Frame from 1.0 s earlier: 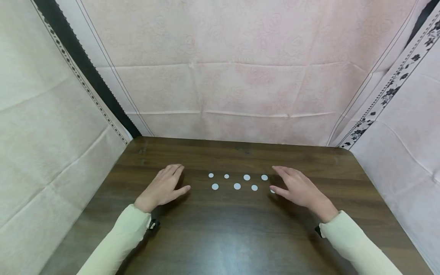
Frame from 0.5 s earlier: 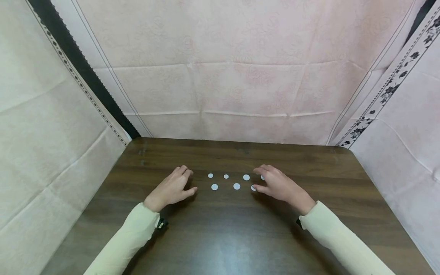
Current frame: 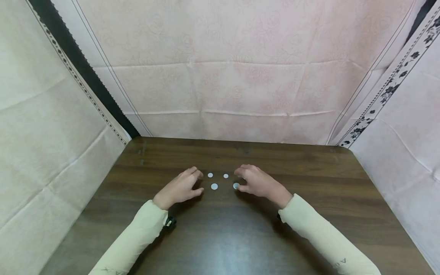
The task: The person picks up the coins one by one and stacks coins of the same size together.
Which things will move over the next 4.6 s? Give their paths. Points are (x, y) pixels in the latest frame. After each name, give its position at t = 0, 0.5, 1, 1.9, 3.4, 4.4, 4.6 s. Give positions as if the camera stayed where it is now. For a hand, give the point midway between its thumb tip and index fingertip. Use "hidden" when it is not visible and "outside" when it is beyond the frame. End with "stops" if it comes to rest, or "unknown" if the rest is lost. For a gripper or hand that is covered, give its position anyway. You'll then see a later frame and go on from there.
silver coin: (214, 186) (214, 186) (214, 186) (213, 186) (213, 192) (214, 202) (214, 202)
left hand: (201, 184) (207, 187) (210, 188) (211, 188) (210, 193) (210, 203) (211, 204)
right hand: (234, 181) (221, 185) (215, 189) (215, 189) (215, 196) (218, 205) (219, 206)

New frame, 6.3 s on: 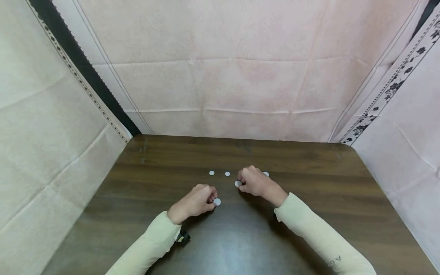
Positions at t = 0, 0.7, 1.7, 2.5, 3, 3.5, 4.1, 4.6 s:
silver coin: (238, 183) (238, 183) (238, 182) (237, 183) (238, 180) (237, 183) (232, 190) (227, 195)
right hand: (238, 186) (238, 186) (240, 185) (239, 187) (237, 184) (235, 186) (231, 192) (227, 197)

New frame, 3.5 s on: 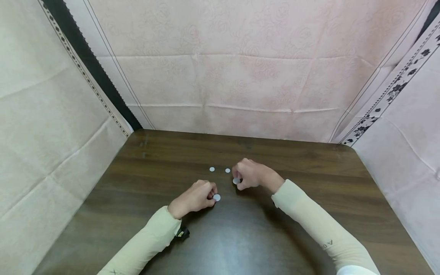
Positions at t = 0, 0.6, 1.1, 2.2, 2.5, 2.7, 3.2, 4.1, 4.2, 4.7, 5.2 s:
silver coin: (236, 180) (232, 187) (227, 192) (218, 196) stops
right hand: (235, 183) (231, 189) (226, 194) (221, 200) stops

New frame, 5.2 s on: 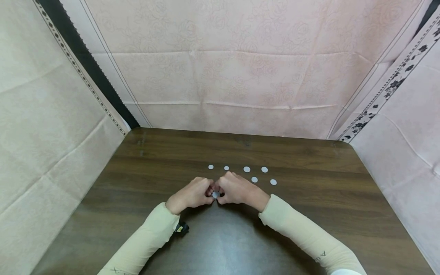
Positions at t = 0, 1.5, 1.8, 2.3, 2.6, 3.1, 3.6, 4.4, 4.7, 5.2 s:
right hand: (218, 198) (233, 187) (241, 183) (254, 181) stops

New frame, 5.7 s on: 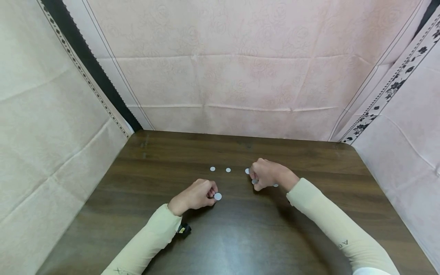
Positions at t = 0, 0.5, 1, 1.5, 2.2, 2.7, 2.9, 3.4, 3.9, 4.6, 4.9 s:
silver coin: (254, 181) (252, 183) (248, 186) (244, 189) (239, 195) (236, 197) stops
right hand: (255, 184) (252, 186) (249, 188) (244, 191) (239, 196) (237, 198) stops

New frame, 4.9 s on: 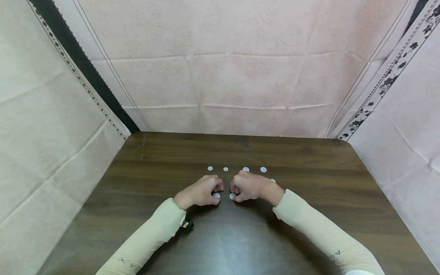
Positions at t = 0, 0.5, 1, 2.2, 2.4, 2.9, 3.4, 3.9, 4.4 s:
left hand: (219, 196) (220, 197) (227, 196) (231, 197) stops
right hand: (233, 197) (233, 198) (233, 197) (267, 179) (269, 179) (271, 183) stops

